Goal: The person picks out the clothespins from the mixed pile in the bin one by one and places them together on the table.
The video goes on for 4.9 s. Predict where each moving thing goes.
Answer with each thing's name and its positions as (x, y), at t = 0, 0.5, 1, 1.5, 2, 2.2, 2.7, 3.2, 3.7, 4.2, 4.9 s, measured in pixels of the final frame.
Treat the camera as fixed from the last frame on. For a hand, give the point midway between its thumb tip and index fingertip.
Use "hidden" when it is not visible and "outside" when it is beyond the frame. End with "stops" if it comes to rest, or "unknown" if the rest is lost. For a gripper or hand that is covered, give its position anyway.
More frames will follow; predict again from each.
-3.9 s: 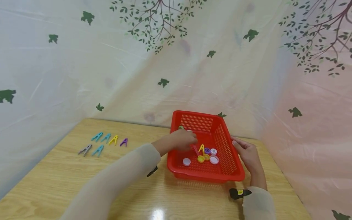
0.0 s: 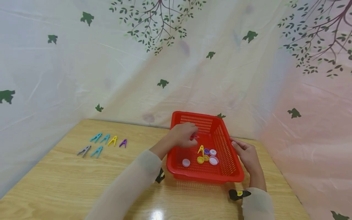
red clothespin: (194, 137) (187, 133) (176, 133) (164, 136) (152, 136) (146, 135) (132, 137) (121, 138) (112, 139) (110, 143) (109, 148)
left hand: (196, 140) (188, 136) (177, 136) (166, 137) (153, 137) (147, 137) (133, 139) (124, 140) (116, 141) (113, 146) (112, 151)

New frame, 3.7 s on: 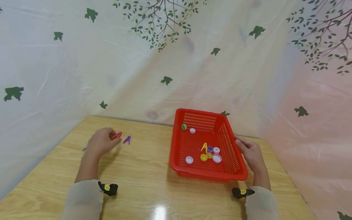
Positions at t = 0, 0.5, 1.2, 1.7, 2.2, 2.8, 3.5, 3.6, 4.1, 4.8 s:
red clothespin: (116, 136) (114, 139) (113, 144) (114, 145) (114, 146) stops
left hand: (120, 138) (117, 143) (116, 148) (116, 147) (117, 149) (116, 150) (118, 147) (118, 145) (128, 141) (140, 137)

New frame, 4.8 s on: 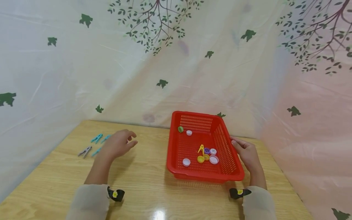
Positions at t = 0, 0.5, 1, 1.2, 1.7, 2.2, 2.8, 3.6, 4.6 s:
left hand: (137, 141) (152, 134) (172, 129) (177, 131) (189, 137) (195, 143) (199, 146) (201, 157) (197, 153)

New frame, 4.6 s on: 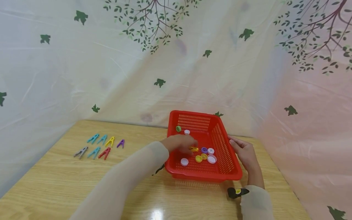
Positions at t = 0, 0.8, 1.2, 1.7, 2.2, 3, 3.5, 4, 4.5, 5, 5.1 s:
yellow clothespin: (194, 149) (193, 152) (195, 146) (194, 140) (192, 135) (179, 129) (167, 130) (155, 133) (148, 137) (139, 139) (137, 140)
left hand: (195, 153) (192, 154) (195, 148) (195, 143) (193, 137) (180, 132) (168, 132) (158, 135) (150, 139) (141, 142) (139, 142)

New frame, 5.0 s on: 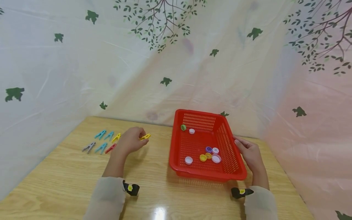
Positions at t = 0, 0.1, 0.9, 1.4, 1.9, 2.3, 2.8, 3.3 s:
yellow clothespin: (145, 137) (143, 137) (128, 140) (125, 145) (125, 146) (126, 147) (125, 149) hidden
left hand: (147, 139) (145, 140) (130, 144) (126, 149) stops

